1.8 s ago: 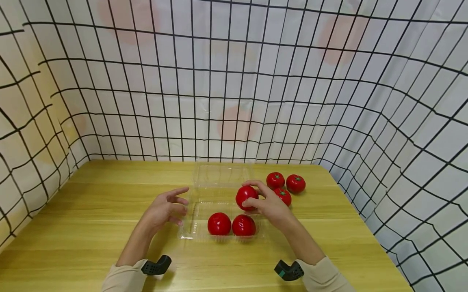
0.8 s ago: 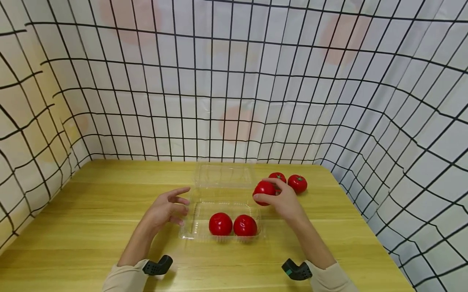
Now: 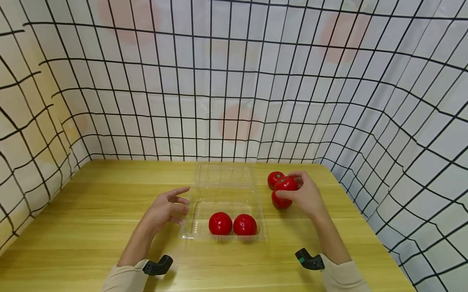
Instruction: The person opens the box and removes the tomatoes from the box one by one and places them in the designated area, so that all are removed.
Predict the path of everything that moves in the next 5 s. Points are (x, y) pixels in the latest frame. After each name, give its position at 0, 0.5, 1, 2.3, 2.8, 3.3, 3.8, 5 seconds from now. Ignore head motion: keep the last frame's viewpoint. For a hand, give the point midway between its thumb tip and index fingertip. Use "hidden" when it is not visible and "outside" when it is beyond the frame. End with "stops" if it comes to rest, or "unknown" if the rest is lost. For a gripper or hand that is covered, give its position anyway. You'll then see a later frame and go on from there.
red tomato: (286, 188) (299, 188) (303, 192) (305, 198) stops
right hand: (286, 181) (297, 182) (302, 186) (306, 194) (306, 195) (307, 190) (298, 179) (241, 194)

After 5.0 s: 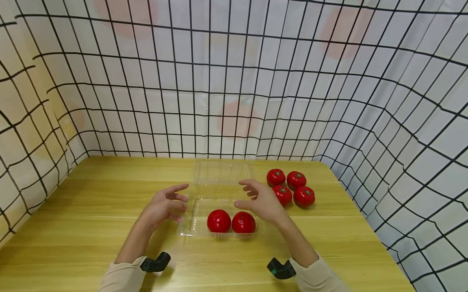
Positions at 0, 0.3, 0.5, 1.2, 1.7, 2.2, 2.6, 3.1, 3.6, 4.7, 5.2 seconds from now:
red tomato: (219, 221) (219, 221) (219, 221) (217, 222) (216, 221) (217, 214) (220, 208) (222, 205) (225, 204) (228, 198) (226, 198)
right hand: (240, 192) (227, 202) (223, 207) (217, 219) (218, 220) (218, 210) (219, 205) (221, 202) (223, 201) (222, 192) (221, 192)

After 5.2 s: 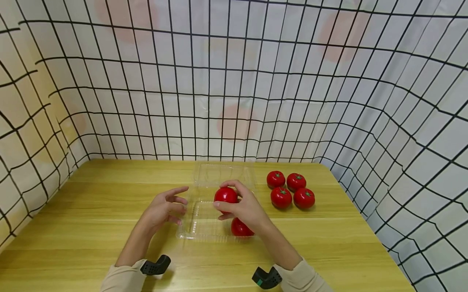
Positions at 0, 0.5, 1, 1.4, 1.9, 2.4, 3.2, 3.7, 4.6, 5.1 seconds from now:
red tomato: (226, 200) (227, 197) (228, 195) (229, 193) (233, 189) (236, 189) (248, 187) (261, 191) (279, 207) (284, 212)
right hand: (221, 194) (224, 193) (227, 190) (229, 188) (233, 183) (236, 184) (248, 181) (260, 187) (277, 204) (281, 209)

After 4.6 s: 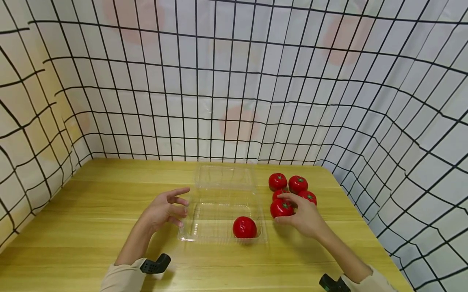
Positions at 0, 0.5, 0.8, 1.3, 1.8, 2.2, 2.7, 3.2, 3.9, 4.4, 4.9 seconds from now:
red tomato: (282, 209) (286, 214) (288, 218) (289, 219) stops
right hand: (279, 206) (283, 211) (284, 215) (286, 217) (286, 219) (286, 220) (287, 218) (285, 213) (275, 206) (256, 205) (243, 216)

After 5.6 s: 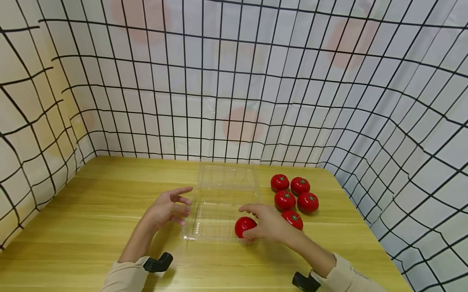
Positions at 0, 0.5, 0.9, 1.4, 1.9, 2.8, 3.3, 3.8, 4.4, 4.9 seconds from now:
red tomato: (246, 228) (245, 228) (246, 227) (246, 227) (244, 225) (244, 210) stops
right hand: (244, 222) (242, 222) (240, 223) (240, 224) (238, 220) (239, 201) (240, 199) (238, 205) (237, 208) (238, 211)

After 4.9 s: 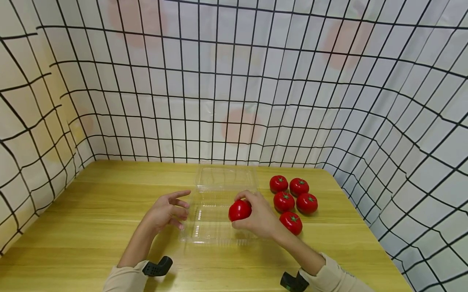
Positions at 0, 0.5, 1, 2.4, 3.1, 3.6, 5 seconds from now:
red tomato: (240, 212) (238, 212) (240, 209) (239, 210) (247, 208) (256, 207) (298, 207)
right hand: (237, 212) (235, 209) (238, 205) (236, 207) (244, 206) (253, 204) (294, 204)

